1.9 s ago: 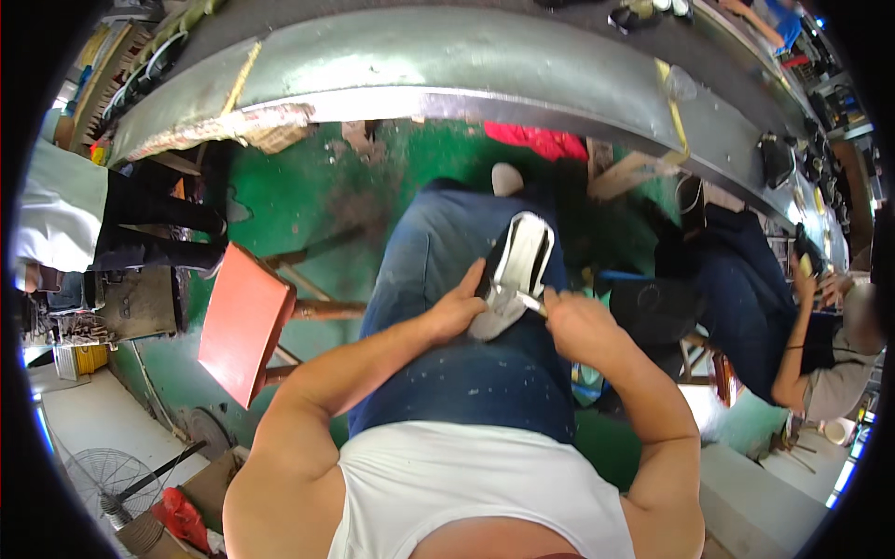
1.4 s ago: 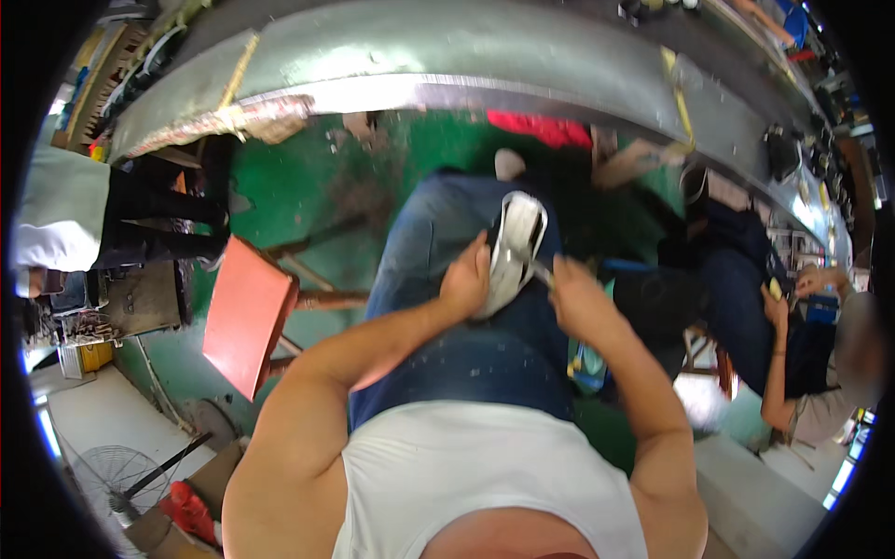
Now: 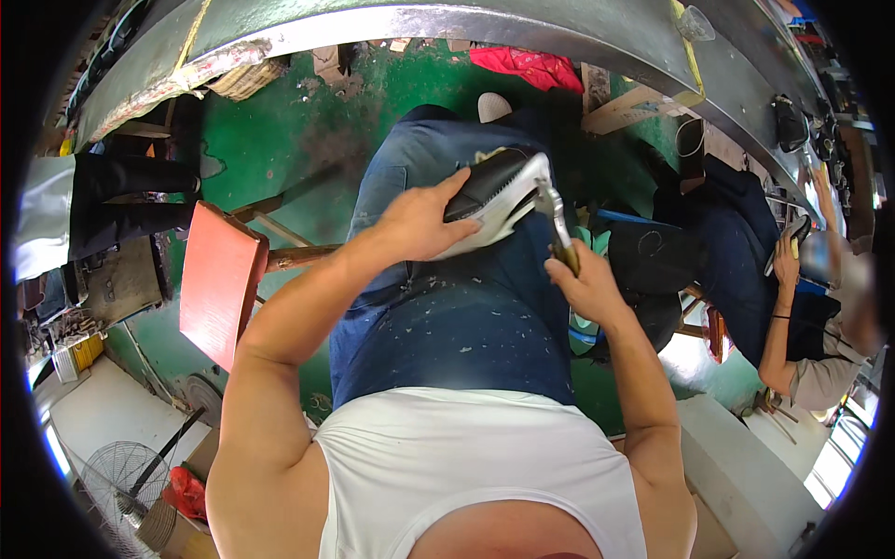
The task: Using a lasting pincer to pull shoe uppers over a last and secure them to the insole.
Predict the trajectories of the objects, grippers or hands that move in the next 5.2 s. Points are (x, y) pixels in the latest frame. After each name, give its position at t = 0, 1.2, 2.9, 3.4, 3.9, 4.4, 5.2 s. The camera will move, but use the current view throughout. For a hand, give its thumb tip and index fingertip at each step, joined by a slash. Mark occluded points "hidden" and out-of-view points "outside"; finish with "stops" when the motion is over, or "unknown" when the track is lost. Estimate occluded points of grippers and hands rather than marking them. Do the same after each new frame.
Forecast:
metal lasting pincer: (558, 224) (518, 187) (519, 229) (517, 205) (510, 225) (515, 179) (514, 248)
black lasted shoe with white insole: (489, 203) (469, 231) (486, 216) stops
left hand: (468, 237)/(454, 171) (416, 264)/(427, 212) (467, 207)/(462, 209) (463, 179)/(484, 187) (480, 180)/(483, 169) (497, 190)/(491, 175) (498, 192)/(497, 184)
right hand: (550, 259)/(554, 262) (559, 176)/(536, 146) (536, 270)/(538, 261) (540, 231)/(553, 229) (514, 252)/(503, 256) (534, 200)/(544, 216) (531, 275)/(544, 259)

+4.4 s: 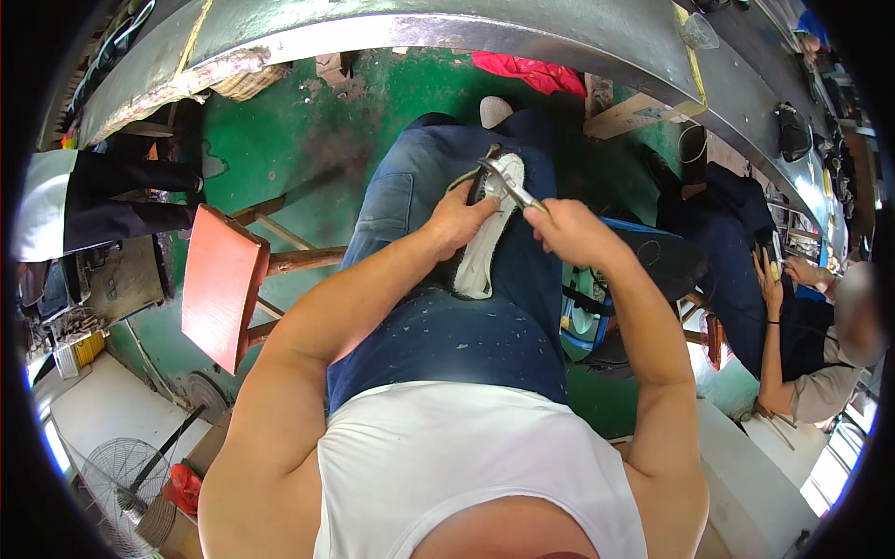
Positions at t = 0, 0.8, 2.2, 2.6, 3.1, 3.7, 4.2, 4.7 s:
metal lasting pincer: (515, 190) (512, 258) (524, 259) (509, 271) (509, 260) (516, 265) (516, 216) (613, 136)
black lasted shoe with white insole: (485, 225) (486, 223) (487, 224) (487, 228) (494, 225) (489, 223) (497, 217) (473, 196)
left hand: (496, 200)/(492, 184) (498, 202)/(497, 194) (463, 258)/(454, 222) (455, 254)/(460, 225) (472, 268)/(461, 230) (479, 225)/(471, 200) (498, 248)/(475, 194) (483, 153)/(485, 160)
right hand: (533, 212)/(542, 227) (528, 286)/(541, 270) (533, 289)/(541, 297) (523, 304)/(533, 302) (525, 290)/(536, 281) (530, 300)/(530, 294) (529, 246)/(536, 243) (608, 173)/(606, 175)

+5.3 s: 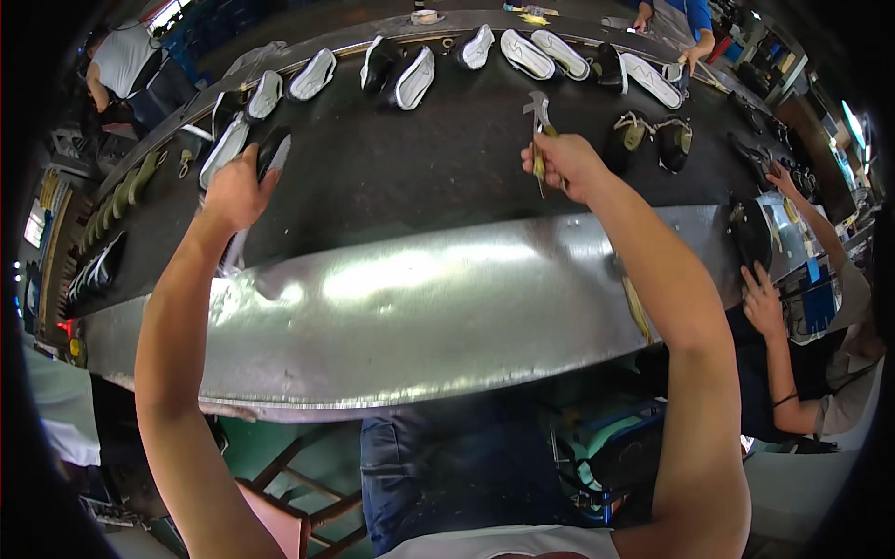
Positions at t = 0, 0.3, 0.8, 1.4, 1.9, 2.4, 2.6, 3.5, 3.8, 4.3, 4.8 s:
metal lasting pincer: (540, 137) (542, 93) (538, 91) (543, 90) (549, 74) (519, 515) (513, 507) (458, 529) (443, 534) (430, 508) (457, 531)
black lasted shoe with white insole: (266, 165) (262, 160) (261, 184) (261, 184) (261, 184) (261, 184) (261, 184) hidden hidden hidden hidden
black lasted shoe with white insole: (411, 77) (411, 77) (402, 83) (255, 327) (262, 314) (258, 326) stops
black lasted shoe with white insole: (527, 55) (527, 55) (527, 55) (522, 57) (525, 57) (425, 525) (455, 523) (416, 544) (408, 539) (406, 532) outside
left hand: (275, 175)/(256, 152) (325, 152)/(296, 146) (391, 88)/(378, 89) (243, 389)/(213, 365) (250, 377)/(215, 351) (420, 529)/(377, 471) (453, 530)/(429, 499) (405, 510)/(399, 478) (393, 505)/(387, 480) (380, 495)/(377, 474) outside
right hand: (532, 137)/(528, 148) (539, 83)/(536, 90) (542, 83)/(538, 89) (550, 78)/(542, 83) (543, 70)/(538, 80) (522, 531)/(511, 516) (518, 526)/(512, 521) (466, 556)/(457, 537) (447, 551)/(439, 541) (456, 524)/(450, 507) outside/(444, 542)

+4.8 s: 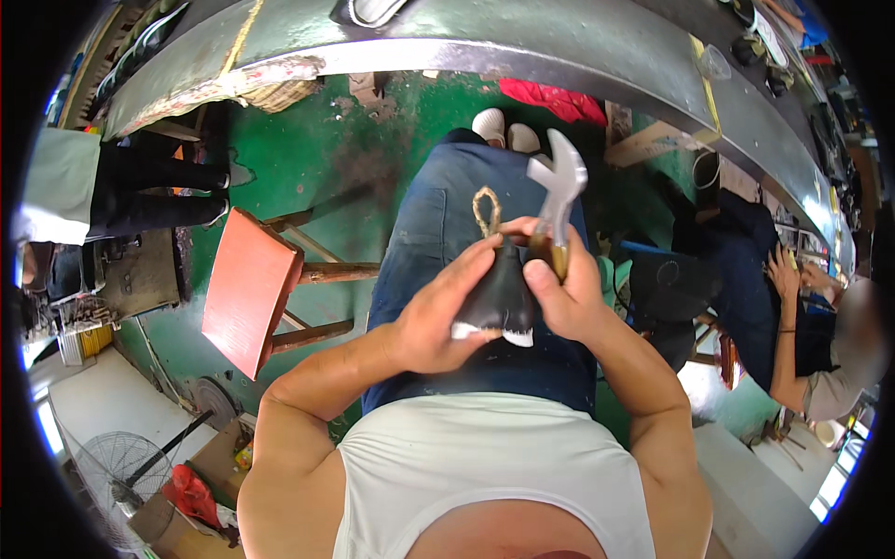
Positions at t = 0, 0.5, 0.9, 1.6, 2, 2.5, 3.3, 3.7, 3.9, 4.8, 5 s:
metal lasting pincer: (557, 207) (521, 177) (532, 225) (552, 280) (533, 267) (551, 243) (559, 253) (581, 218) (566, 226) (584, 264) (566, 261)
black lasted shoe with white insole: (496, 291) (492, 259) (492, 230) (523, 240) (522, 243) (530, 237) (534, 237) (533, 236) (534, 236) (513, 244) (523, 245)
left hand: (490, 322)/(488, 240) (488, 296)/(464, 230) (466, 239)/(475, 225) (491, 278)/(490, 226) (488, 232)/(497, 229) (499, 234)/(501, 216) (511, 255)/(526, 222) (523, 262)/(542, 231) (513, 272)/(521, 235) (544, 167)/(534, 178) (508, 195)/(528, 217)
right hand: (530, 265)/(528, 232) (510, 219)/(513, 204) (504, 256)/(519, 247) (572, 308)/(572, 288) (568, 293)/(571, 280) (569, 278)/(572, 251) (574, 278)/(575, 256) (579, 250)/(579, 245) (572, 250)/(577, 248) (579, 295)/(577, 284) (576, 295)/(574, 275)

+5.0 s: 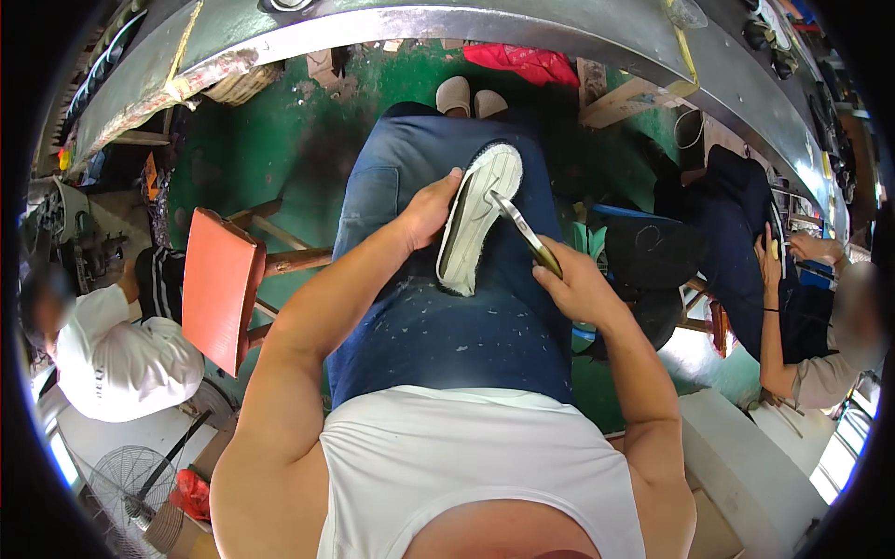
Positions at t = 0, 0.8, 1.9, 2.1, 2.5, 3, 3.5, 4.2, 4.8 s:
metal lasting pincer: (526, 232) (492, 218) (515, 219) (515, 216) (527, 227) (506, 191) (491, 250) (504, 278) (510, 282)
left hand: (460, 166)/(485, 187) (449, 180)/(473, 182) (476, 187)/(467, 160) (476, 191)/(466, 160) (480, 190)/(492, 163) (479, 191)/(468, 168) (489, 195)/(489, 192) (482, 222)/(472, 186) (466, 250)/(459, 208)
right hand: (539, 269)/(537, 246) (498, 246)/(507, 245) (528, 227)/(511, 235) (517, 228)/(507, 238) (531, 241)/(517, 254) (518, 212)/(528, 225) (519, 269)/(521, 239) (528, 300)/(534, 289) (536, 300)/(542, 291)

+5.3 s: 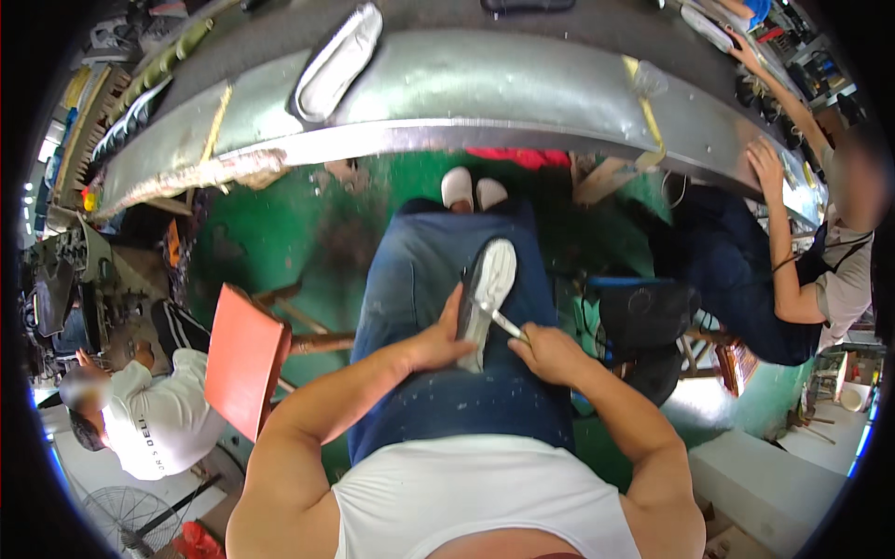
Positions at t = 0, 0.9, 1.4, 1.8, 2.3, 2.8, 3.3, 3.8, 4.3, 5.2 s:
metal lasting pincer: (505, 324) (544, 48) (528, 36) (519, 37) (514, 33) (500, 35) (506, 37) (503, 37) (516, 26) (545, 149)
black lasted shoe with white insole: (336, 63) (336, 63) (336, 63) (336, 63) (336, 63) (336, 63) (336, 63) (336, 63) (336, 63) (296, 72)
black lasted shoe with white insole: (484, 303) (383, 13) outside stops
black lasted shoe with white insole: hidden outside outside outside outside outside outside outside outside (221, 89)
black lasted shoe with white insole: hidden outside outside outside outside outside outside outside outside (180, 105)
left hand: (472, 346)/(454, 286) (339, 19)/(355, 15) outside outside outside outside outside outside outside/(249, 21) (289, 112)/(251, 77)
right hand: (511, 344)/(524, 337) (557, 73)/(571, 61) (543, 52)/(553, 34) (540, 53)/(550, 35) (533, 50)/(543, 31) (527, 54)/(535, 31) (530, 56)/(536, 31) (523, 53)/(532, 34) (528, 43)/(538, 26) (545, 175)/(565, 150)

